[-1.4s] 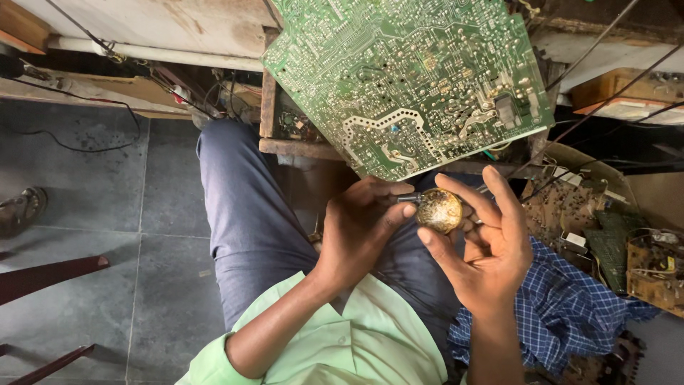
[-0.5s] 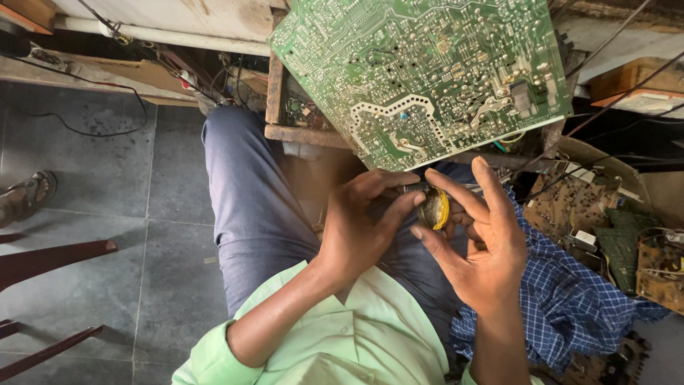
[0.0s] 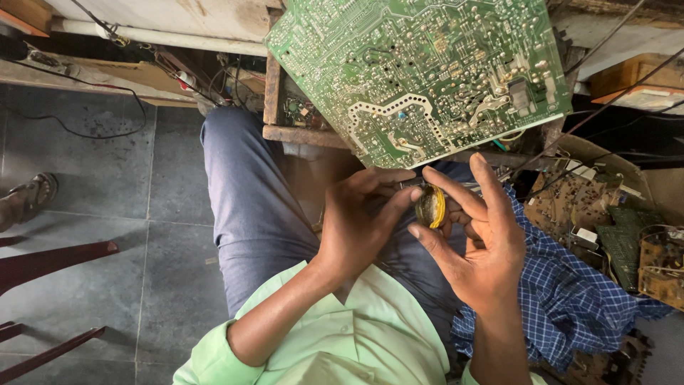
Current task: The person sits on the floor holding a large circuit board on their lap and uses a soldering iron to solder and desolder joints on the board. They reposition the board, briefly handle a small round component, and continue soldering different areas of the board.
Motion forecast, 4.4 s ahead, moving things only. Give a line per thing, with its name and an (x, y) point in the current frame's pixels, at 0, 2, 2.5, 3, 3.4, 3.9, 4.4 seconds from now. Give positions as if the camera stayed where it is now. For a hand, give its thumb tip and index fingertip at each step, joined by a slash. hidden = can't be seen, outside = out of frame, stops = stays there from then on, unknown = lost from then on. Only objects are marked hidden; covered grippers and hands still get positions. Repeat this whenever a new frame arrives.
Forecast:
small round yellow flux tin: (431, 206) outside stops
small black cylindrical capacitor: (409, 184) (372, 170) (382, 162) (370, 159) stops
yellow and red soldering iron: hidden hidden (563, 220) (496, 197) stops
left hand: (415, 193)/(409, 178) (363, 166)/(368, 159) (374, 158)/(378, 148) (363, 155)/(377, 141) stops
right hand: (414, 226)/(479, 157) outside (619, 243)/(580, 223) (536, 207)/(506, 195) (528, 205)/(496, 194) stops

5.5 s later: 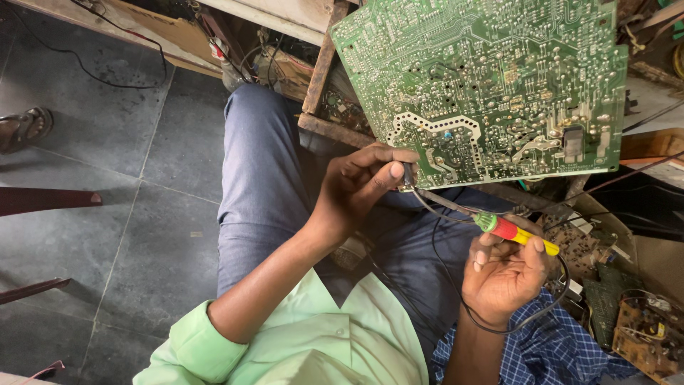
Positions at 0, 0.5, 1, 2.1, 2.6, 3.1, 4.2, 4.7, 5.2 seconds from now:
small black cylindrical capacitor: (408, 173) (409, 173) (412, 174) (406, 182) (440, 222) (429, 215) (461, 242) (467, 244) outside
yellow and red soldering iron: (506, 229) (503, 228) (504, 228) outside outside hidden outside stops
left hand: (400, 170)/(414, 158) (400, 170)/(410, 158) (404, 171)/(412, 158) (403, 197)/(411, 166) (430, 225)/(442, 214) (416, 221)/(426, 208) (449, 236)/(450, 227) (442, 235)/(447, 227) (395, 192)/(395, 195)
right hand: (542, 244)/(510, 228) (540, 243)/(507, 228) (540, 242)/(507, 224) outside outside unknown

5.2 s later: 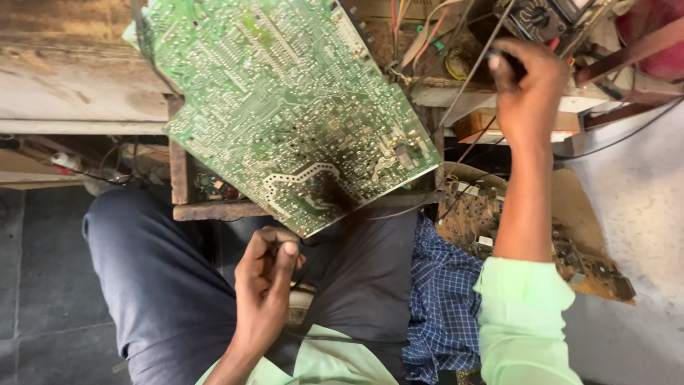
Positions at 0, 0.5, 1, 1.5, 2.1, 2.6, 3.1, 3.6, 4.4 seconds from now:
large green and brown circuit board: (294, 107) (294, 107) (294, 107) (294, 107) (294, 107) (294, 107) (294, 107) (294, 107) (307, 97)
small black cylindrical capacitor: (493, 53) (437, 98) (378, 145) (316, 194) (282, 176) (284, 175) (284, 172) (272, 171) (370, 237)
left hand: (292, 244)/(294, 246) (288, 243)/(290, 243) (281, 240)/(280, 236) (270, 227)/(253, 202) (273, 237)/(257, 208) (270, 237)/(255, 207) (268, 236)/(257, 208) (271, 237)/(259, 209) outside
right hand: (501, 65)/(497, 45) (485, 62)/(470, 42) (507, 41)/(506, 39) (328, 204)/(334, 194) (284, 186)/(284, 177) (287, 184)/(285, 173) (286, 180)/(287, 169) (270, 172)/(267, 158) (379, 229)/(371, 229)

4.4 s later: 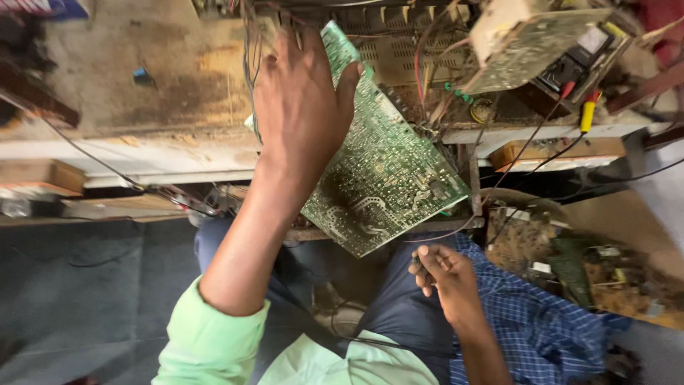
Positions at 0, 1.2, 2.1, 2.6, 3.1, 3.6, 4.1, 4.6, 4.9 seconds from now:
large green and brown circuit board: (358, 150) (353, 184) (334, 179) (339, 183) (336, 173) (340, 177) (347, 183) (351, 195) (351, 194)
small black cylindrical capacitor: (416, 260) (404, 324) (416, 260) hidden hidden hidden (382, 128) (380, 127) (373, 125)
left hand: (354, 66)/(302, 27) (295, 47)/(265, 45) (242, 220)/(199, 201) (246, 223)/(212, 188) (257, 229)/(228, 185) (260, 234)/(241, 209) (252, 227)/(255, 216) (257, 221)/(263, 217) (256, 220)/(262, 215)
right hand: (423, 253)/(417, 254) (420, 316)/(408, 264) (426, 258)/(425, 208) (431, 264)/(427, 238) (498, 224)/(492, 215) (428, 149)/(432, 133) (386, 133)/(389, 118) (385, 133)/(389, 120) (380, 130)/(380, 118)

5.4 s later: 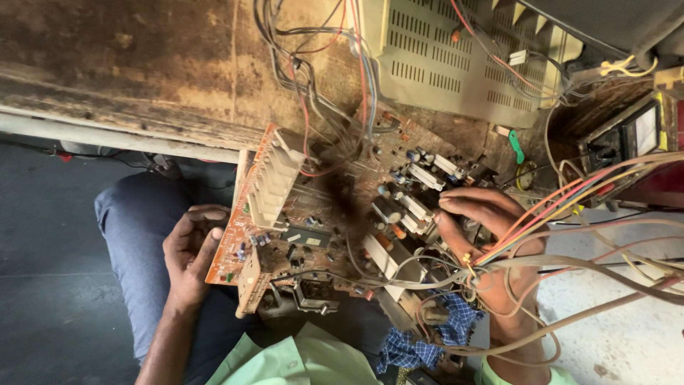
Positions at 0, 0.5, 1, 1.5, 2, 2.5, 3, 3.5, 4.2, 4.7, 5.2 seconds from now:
large green and brown circuit board: (342, 214) (341, 215) (341, 211) (342, 213) (341, 210) (345, 199) (361, 206) (360, 204) (362, 235) (347, 294) (364, 278)
left hand: (219, 231)/(220, 217) (220, 229)/(224, 215) (219, 228)/(222, 214) (221, 227)/(220, 214) (220, 227)/(221, 213) (211, 247)/(208, 231) (235, 258)/(231, 235) (236, 262)/(223, 228) (236, 301)/(221, 253) (260, 351)/(186, 313) (271, 312)/(237, 324)
right hand: (441, 215)/(445, 202) (435, 212)/(444, 205) (430, 212)/(448, 208) (433, 213)/(446, 208) (434, 212)/(432, 194) (483, 265)/(495, 256) (434, 259)/(450, 248) (419, 246)/(459, 228) (451, 247)/(473, 239) (443, 304)/(473, 276) (402, 291)/(456, 285)

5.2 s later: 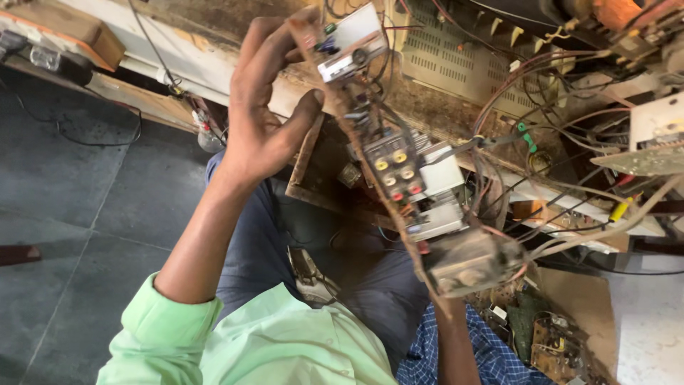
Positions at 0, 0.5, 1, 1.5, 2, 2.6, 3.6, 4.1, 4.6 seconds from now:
large green and brown circuit board: (374, 166) (406, 160) (410, 150) (416, 145) (428, 132) (438, 130) (400, 121) (393, 116) (380, 110)
yellow and red soldering iron: (623, 206) (623, 206) (623, 206) (623, 206) (623, 206) (623, 206) (634, 202) (658, 221) (622, 249)
left hand: (315, 95)/(307, 25) (350, 142)/(383, 134) (365, 119)/(425, 124) (343, 140)/(397, 139) (350, 154)/(385, 147) (353, 159)/(383, 152) (346, 159)/(370, 151) (347, 158)/(367, 150) (349, 159)/(362, 148)
right hand: (418, 247)/(464, 236) (446, 231)/(480, 239) (438, 239)/(501, 244) (446, 251)/(464, 250) (449, 234)/(487, 204) (462, 221)/(494, 198) (614, 234)/(634, 207) (636, 231)/(651, 218) (630, 285)/(633, 260)

